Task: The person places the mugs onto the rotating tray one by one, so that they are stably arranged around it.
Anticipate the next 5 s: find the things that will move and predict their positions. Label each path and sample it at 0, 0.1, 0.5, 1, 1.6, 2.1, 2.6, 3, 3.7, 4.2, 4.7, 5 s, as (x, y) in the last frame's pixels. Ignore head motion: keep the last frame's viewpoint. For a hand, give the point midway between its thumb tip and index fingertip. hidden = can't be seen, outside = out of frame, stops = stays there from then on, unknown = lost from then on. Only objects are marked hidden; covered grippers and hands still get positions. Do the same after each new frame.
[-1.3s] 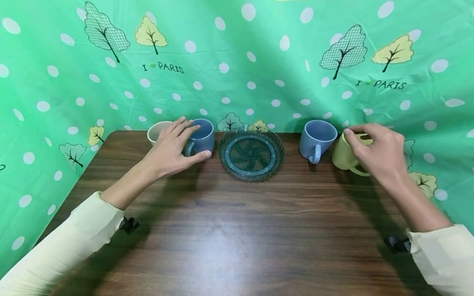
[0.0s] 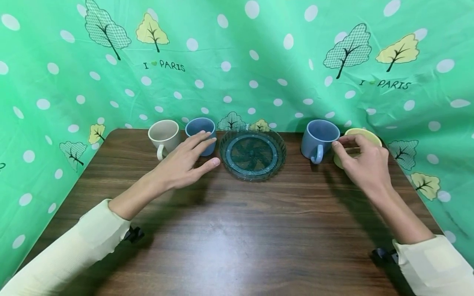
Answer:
blue mug: (320, 140) (320, 140) (320, 140) (320, 140) (320, 140) (320, 140) (321, 139) (321, 140) (314, 139) (311, 134) (306, 133) (299, 131)
left hand: (223, 150) (224, 151) (225, 156) (230, 161) (233, 168) (234, 170) stops
right hand: (346, 141) (346, 143) (343, 147) (338, 147) (330, 150) (324, 152) (321, 153) (323, 154) (330, 155) (328, 151) (322, 149) (312, 149)

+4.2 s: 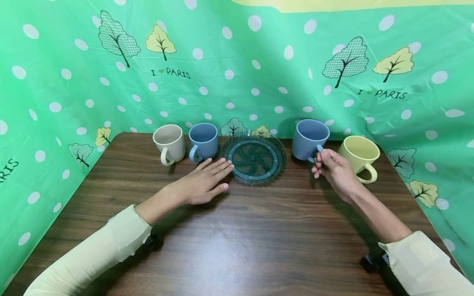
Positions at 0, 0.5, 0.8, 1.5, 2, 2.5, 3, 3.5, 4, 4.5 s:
blue mug: (310, 140) (305, 139) (299, 136) (286, 137) (278, 143) (269, 149) (263, 151) (255, 153) (251, 156) (252, 156)
right hand: (327, 156) (321, 155) (311, 154) (298, 155) (293, 159) (286, 164) (282, 167) (276, 171) (272, 174) (278, 175)

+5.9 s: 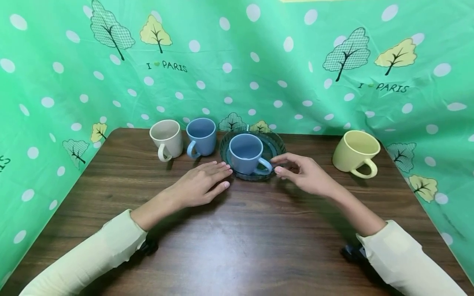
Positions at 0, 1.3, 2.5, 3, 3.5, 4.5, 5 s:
blue mug: (246, 153) (246, 153) (241, 152) (240, 152) (239, 151) (237, 149) (234, 147)
left hand: (236, 179) (245, 189) (239, 183) (237, 183) (236, 183) (232, 179) (231, 177)
right hand: (282, 166) (360, 162) (382, 165) (374, 168) (371, 172) (363, 173) (363, 173)

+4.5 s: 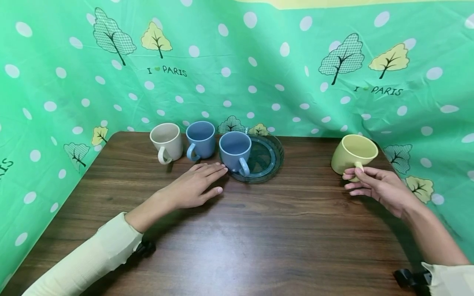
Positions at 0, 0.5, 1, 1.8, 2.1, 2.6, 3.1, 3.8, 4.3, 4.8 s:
yellow mug: (355, 155) (355, 155) (355, 155) (354, 154) (352, 154) (352, 154) (352, 151) (349, 148) (340, 148) (332, 147)
left hand: (231, 180) (230, 179) (229, 177) (235, 189) (241, 194) (249, 199) (256, 199) (261, 197) unknown
right hand: (359, 174) (359, 174) (362, 175) (364, 175) (365, 175) (366, 176) (363, 173) (360, 170) (352, 170) (346, 169)

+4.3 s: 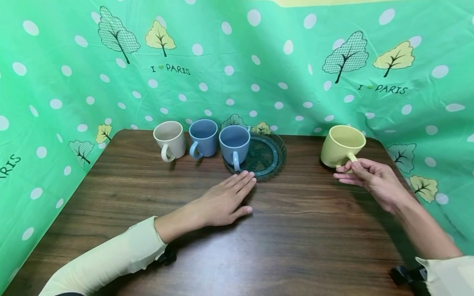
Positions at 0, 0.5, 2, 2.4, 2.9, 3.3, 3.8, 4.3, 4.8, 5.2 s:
yellow mug: (343, 146) (335, 146) (312, 142) (305, 141) (297, 140) (287, 141) (276, 143) (266, 149) stops
right hand: (356, 169) (349, 168) (329, 164) (324, 163) (317, 162) (307, 161) (299, 161) (291, 165) (290, 164) (290, 160)

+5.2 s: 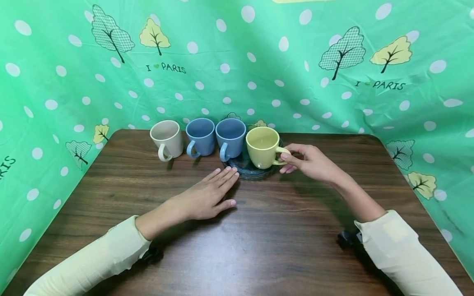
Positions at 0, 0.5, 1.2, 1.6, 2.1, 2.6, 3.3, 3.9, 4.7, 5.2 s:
yellow mug: (263, 147) (262, 147) (256, 152) (252, 154) (251, 154) (251, 154) hidden hidden (246, 153) (244, 152)

